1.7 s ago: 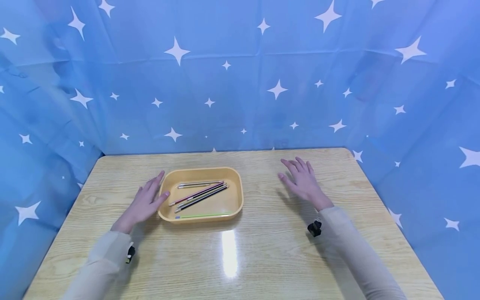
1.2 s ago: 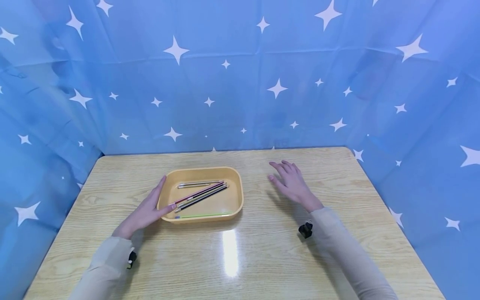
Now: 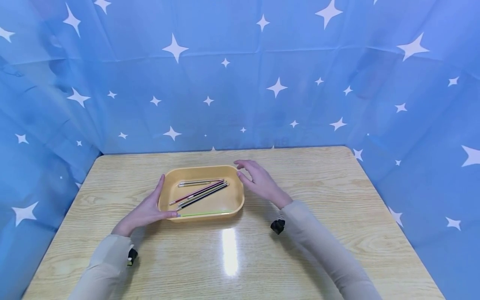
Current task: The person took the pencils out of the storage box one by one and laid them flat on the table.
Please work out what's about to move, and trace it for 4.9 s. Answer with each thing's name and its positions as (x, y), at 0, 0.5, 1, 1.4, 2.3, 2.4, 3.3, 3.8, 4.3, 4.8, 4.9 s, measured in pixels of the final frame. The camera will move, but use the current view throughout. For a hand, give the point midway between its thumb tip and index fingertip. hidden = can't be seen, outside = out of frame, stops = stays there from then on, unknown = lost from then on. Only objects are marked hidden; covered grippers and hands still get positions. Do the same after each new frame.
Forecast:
long dark pencil: (203, 197) (203, 197) (203, 197) (203, 197) (202, 197) (202, 197) (203, 199) (203, 201) (201, 196) (203, 188) (204, 187)
right hand: (241, 167) (227, 177) (215, 186) (210, 192) (205, 199) (204, 200) (204, 202) (206, 202) (204, 198) (205, 188) (206, 186)

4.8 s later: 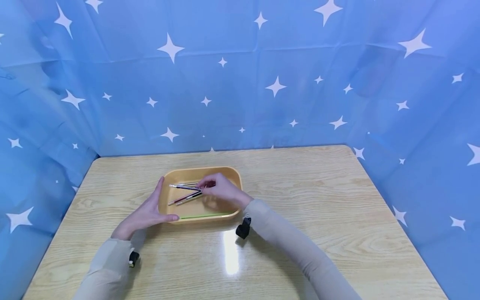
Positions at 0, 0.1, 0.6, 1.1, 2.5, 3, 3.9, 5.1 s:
long dark pencil: (202, 190) (203, 189) (212, 178) (230, 174) (282, 177) (298, 179) (316, 182) (321, 182)
right hand: (204, 190) (204, 188) (214, 178) (233, 174) (284, 174) (300, 175) (320, 176) (326, 177)

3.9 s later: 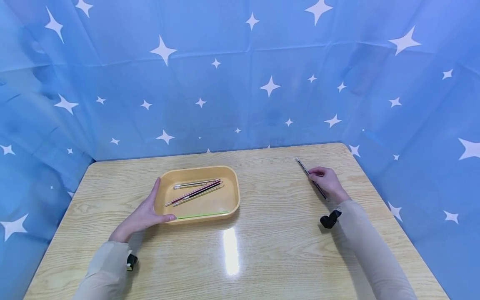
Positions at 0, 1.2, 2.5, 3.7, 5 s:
right hand: (316, 174) (322, 175) (288, 165) (240, 170) (211, 187)

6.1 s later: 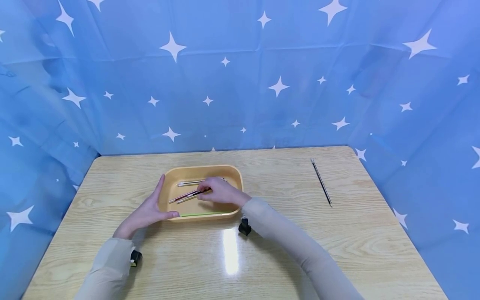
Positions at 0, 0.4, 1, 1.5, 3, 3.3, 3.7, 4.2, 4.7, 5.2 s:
light wooden pencil: (201, 194) (202, 194) (204, 196) (205, 198) (212, 184) (219, 179) (243, 172) (271, 170) (291, 175) (310, 178)
right hand: (202, 196) (202, 201) (204, 200) (206, 199) (216, 184) (224, 179) (247, 172) (275, 170) (297, 174) (316, 174)

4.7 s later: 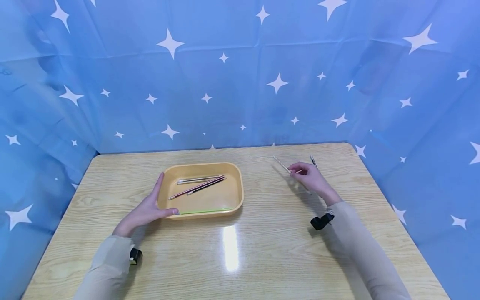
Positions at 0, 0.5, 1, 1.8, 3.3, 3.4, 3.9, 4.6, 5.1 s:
light wooden pencil: (291, 172) (310, 175) stops
right hand: (296, 172) (315, 171) (320, 170) (321, 172) (281, 173) (278, 172) (262, 172) (241, 173) (220, 182)

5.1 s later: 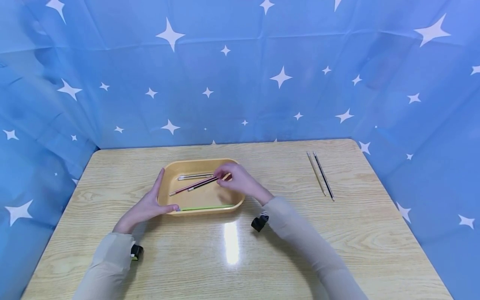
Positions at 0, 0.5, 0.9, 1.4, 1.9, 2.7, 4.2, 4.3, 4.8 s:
short black pencil with eraser: (207, 182) (207, 182) (207, 182) (209, 185) (209, 189) (206, 182) (289, 166) (295, 166) (307, 166)
right hand: (222, 179) (212, 183) (210, 186) (211, 189) (211, 189) (211, 183) (293, 165) (299, 164) (311, 164)

